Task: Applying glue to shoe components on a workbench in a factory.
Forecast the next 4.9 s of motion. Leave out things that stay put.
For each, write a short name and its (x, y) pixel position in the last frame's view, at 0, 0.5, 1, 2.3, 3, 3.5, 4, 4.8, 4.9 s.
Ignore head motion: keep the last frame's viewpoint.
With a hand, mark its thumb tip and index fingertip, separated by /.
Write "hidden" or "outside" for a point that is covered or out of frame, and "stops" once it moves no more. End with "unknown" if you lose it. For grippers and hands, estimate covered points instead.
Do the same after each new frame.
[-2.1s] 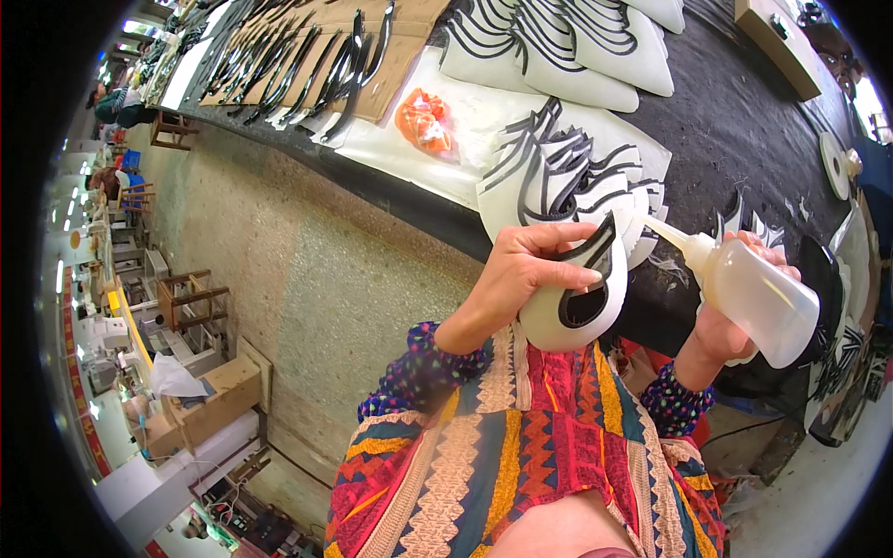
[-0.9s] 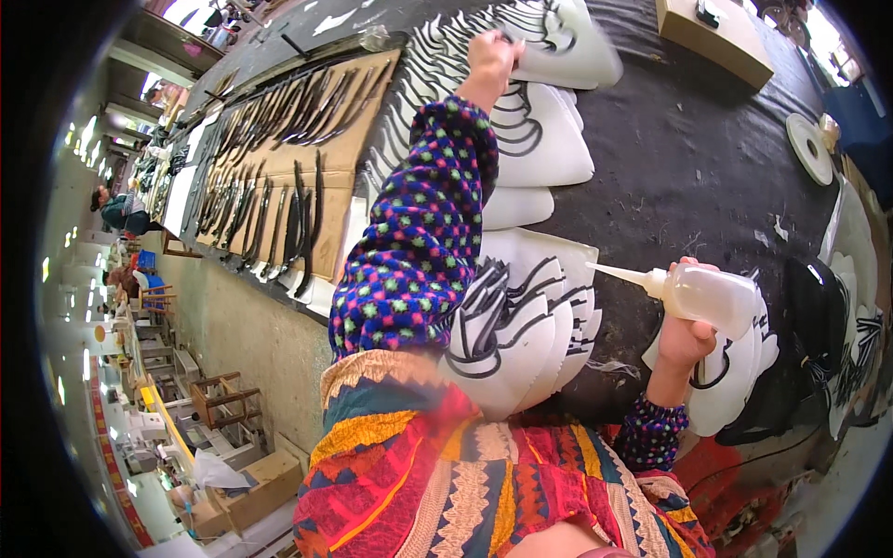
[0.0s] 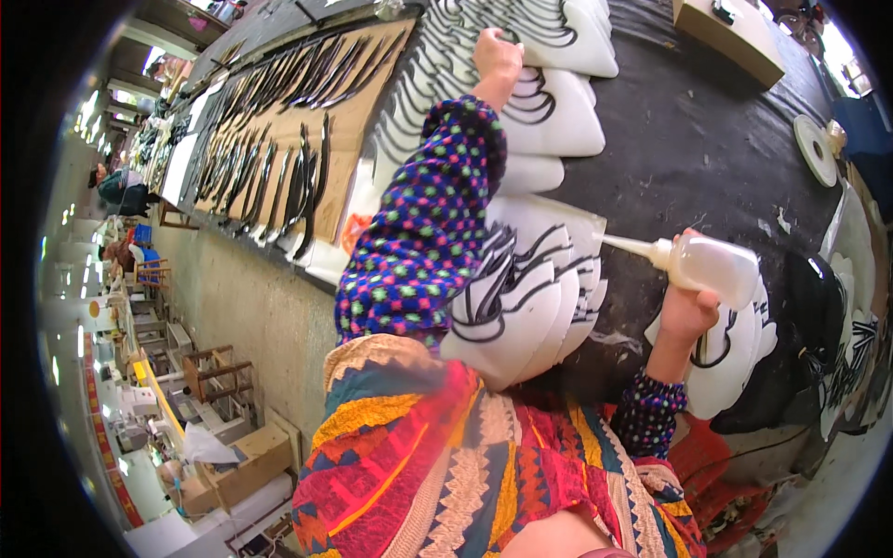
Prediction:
translucent plastic glue bottle: (709, 268) (717, 335) (711, 420) (741, 346) (736, 365) (743, 357) (763, 280) (751, 267) (757, 266)
white shoe upper with black trim: (569, 45) (552, 195) stops
left hand: (581, 260)/(583, 213) (433, 340)/(413, 288) (389, 378)/(361, 336) (262, 399)/(240, 366) (214, 299)/(204, 305) (213, 279)/(203, 290) (412, 308)/(375, 292) (613, 318)/(591, 294) (597, 303)/(572, 280)
right hand: (725, 374)/(773, 273) (636, 348)/(626, 205) (560, 373)/(498, 242) (500, 258)/(451, 194) (497, 321)/(442, 257) (494, 306)/(441, 247) (629, 195)/(598, 158) (796, 351)/(789, 302) (784, 319)/(776, 272)

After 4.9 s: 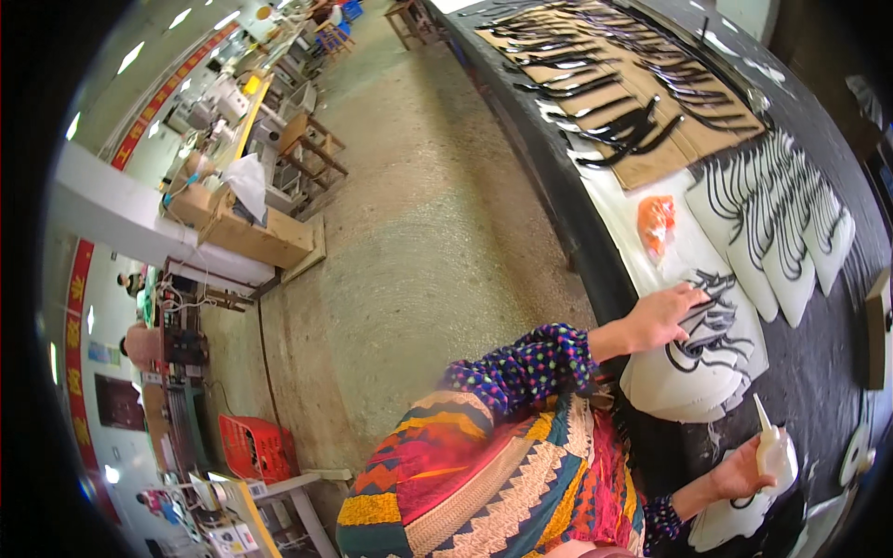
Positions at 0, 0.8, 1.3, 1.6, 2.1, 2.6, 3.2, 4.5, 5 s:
translucent plastic glue bottle: (774, 458) (775, 459) (777, 460) (775, 468) (769, 482) (761, 465) (744, 477) (740, 478) (731, 482)
white shoe upper with black trim: (675, 384) (679, 390) (683, 407) (696, 410) (681, 402) (648, 374) (651, 367) (643, 371) (636, 372)
left hand: (681, 371)/(687, 338) (702, 354)/(705, 322) (698, 348)/(694, 316) (701, 349)/(697, 318) (707, 381)/(718, 349) (675, 487)/(693, 458) (695, 395)/(697, 369) (644, 510)/(664, 489) (616, 538)/(624, 540)
right hand: (759, 507)/(776, 477) (769, 494)/(785, 461) (773, 483)/(786, 450) (770, 487)/(784, 457) (755, 523)/(774, 497) outside outside/(728, 545) outside outside

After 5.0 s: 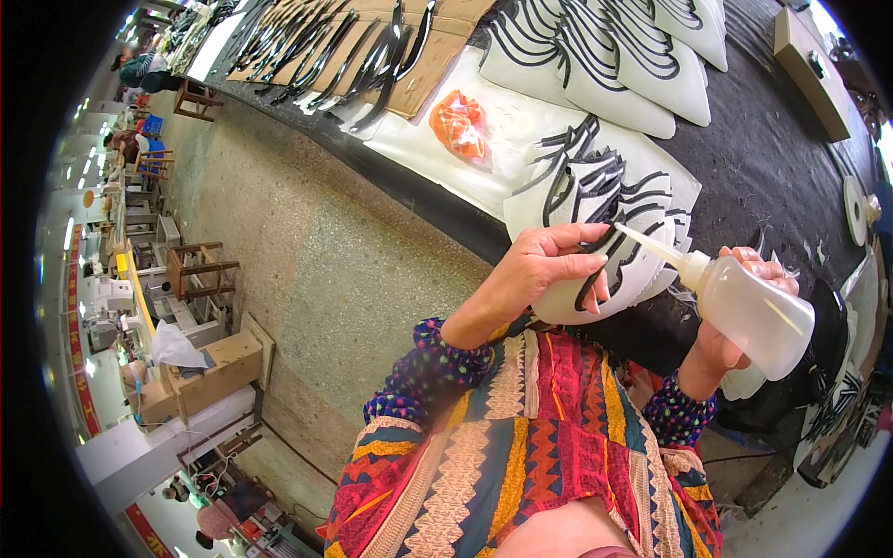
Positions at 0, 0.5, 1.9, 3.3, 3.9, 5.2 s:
translucent plastic glue bottle: (752, 312) (765, 310) (749, 310) (759, 298) (799, 299) (785, 279)
white shoe upper with black trim: (589, 286) (588, 284) (590, 289) (593, 275) (641, 247) (710, 20)
left hand: (676, 439)/(687, 433) (682, 382)/(691, 368) (599, 258)/(611, 239) (606, 258)/(618, 234) (644, 212)/(651, 189) (632, 153)/(642, 141)
right hand: (755, 522)/(770, 490) (751, 525)/(769, 489) (731, 378)/(781, 286) (724, 379)/(771, 292) (751, 350)/(802, 275) (783, 267)/(795, 195)

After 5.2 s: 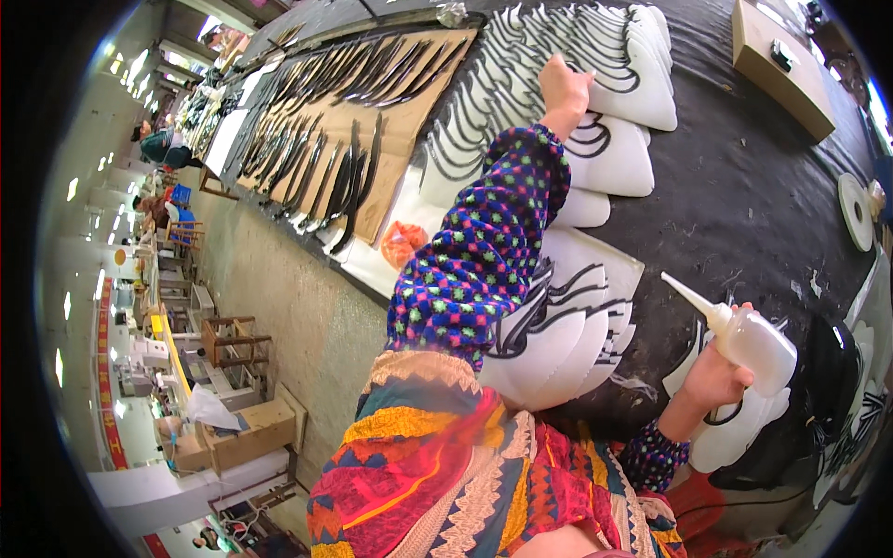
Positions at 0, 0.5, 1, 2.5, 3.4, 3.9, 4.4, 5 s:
translucent plastic glue bottle: (754, 347) (748, 391) (703, 466) (794, 394) (736, 368) (751, 373) (766, 359) (770, 358)
white shoe upper with black trim: (628, 92) (653, 92) stops
white shoe upper with black trim: (527, 363) (527, 363) (527, 363) (544, 477) (610, 359) (598, 373) stops
left hand: (581, 250)/(597, 230) (460, 301)/(473, 270) (391, 343)/(387, 298) (301, 346)/(306, 320) (524, 145)/(501, 144) (573, 199)/(572, 191) (650, 411)/(647, 375) (682, 449)/(680, 434)
right hand: (745, 339)/(767, 247) (666, 362)/(672, 228) (569, 365)/(520, 224) (718, 266)/(667, 157) (733, 449)/(757, 362) (765, 407)/(785, 344) (772, 523)/(795, 487) outside/(784, 535)

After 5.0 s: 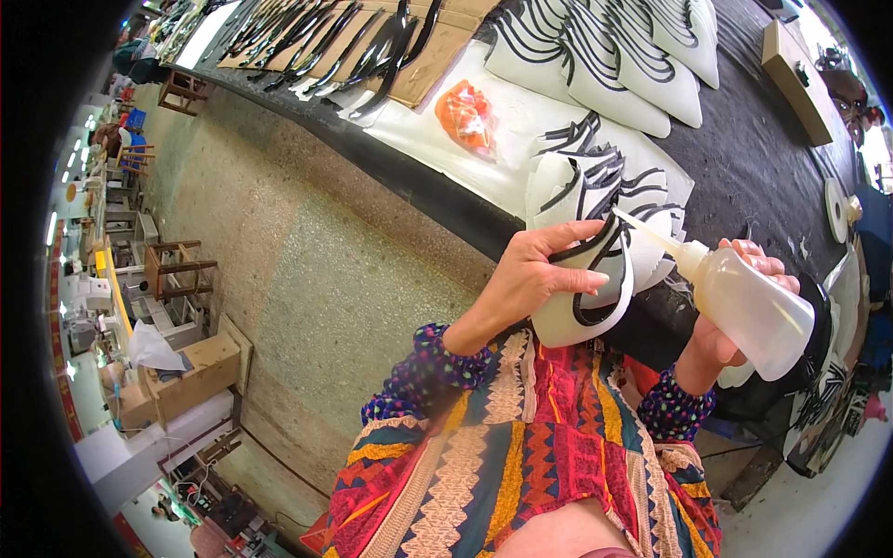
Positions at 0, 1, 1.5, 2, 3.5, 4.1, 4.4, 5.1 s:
translucent plastic glue bottle: (751, 310) (746, 309) (745, 303) (744, 305) (787, 307) (774, 244) (763, 243) (761, 242)
white shoe upper with black trim: (579, 299) (572, 297) (575, 297) (579, 298) (592, 256) (674, 25) (734, 27) (713, 33)
left hand: (675, 384)/(673, 369) (690, 446)/(695, 428) (642, 277)/(641, 249) (615, 279)/(615, 229) (606, 309)/(616, 260) (652, 200)/(659, 150) (669, 182)/(672, 140) (672, 192)/(673, 148)
right hand: (754, 505)/(766, 481) outside/(750, 535) (753, 369)/(772, 307) (743, 347)/(767, 292) (704, 398)/(757, 326) (758, 315)/(804, 257) (771, 304)/(814, 248) (776, 313)/(817, 245)

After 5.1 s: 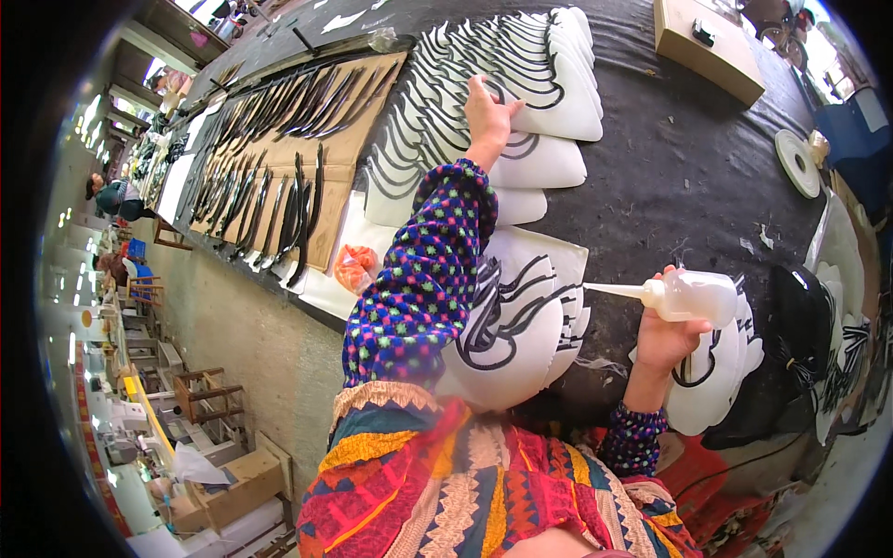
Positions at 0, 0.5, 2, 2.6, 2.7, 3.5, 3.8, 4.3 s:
translucent plastic glue bottle: (694, 297) (684, 306) (710, 317) (535, 212) (535, 211) (759, 362) (755, 373) (763, 374)
white shoe upper with black trim: (557, 109) (536, 156) stops
white shoe upper with black trim: (502, 357) (502, 357) (513, 386) (480, 389) (483, 390) (587, 371) (582, 378) (568, 387)
left hand: (590, 278)/(588, 225) (536, 331)/(526, 273) (486, 355)/(499, 341) (414, 230)/(394, 200) (414, 211)/(402, 187) (491, 216)/(456, 205) (494, 209)/(466, 196) (545, 362)/(524, 334)
right hand: (722, 367)/(767, 266) (686, 395)/(720, 280) (791, 326)/(760, 226) (712, 352)/(692, 298) (708, 357)/(689, 302) (702, 411)/(686, 351) (694, 389)/(680, 336) (737, 385)/(734, 339)

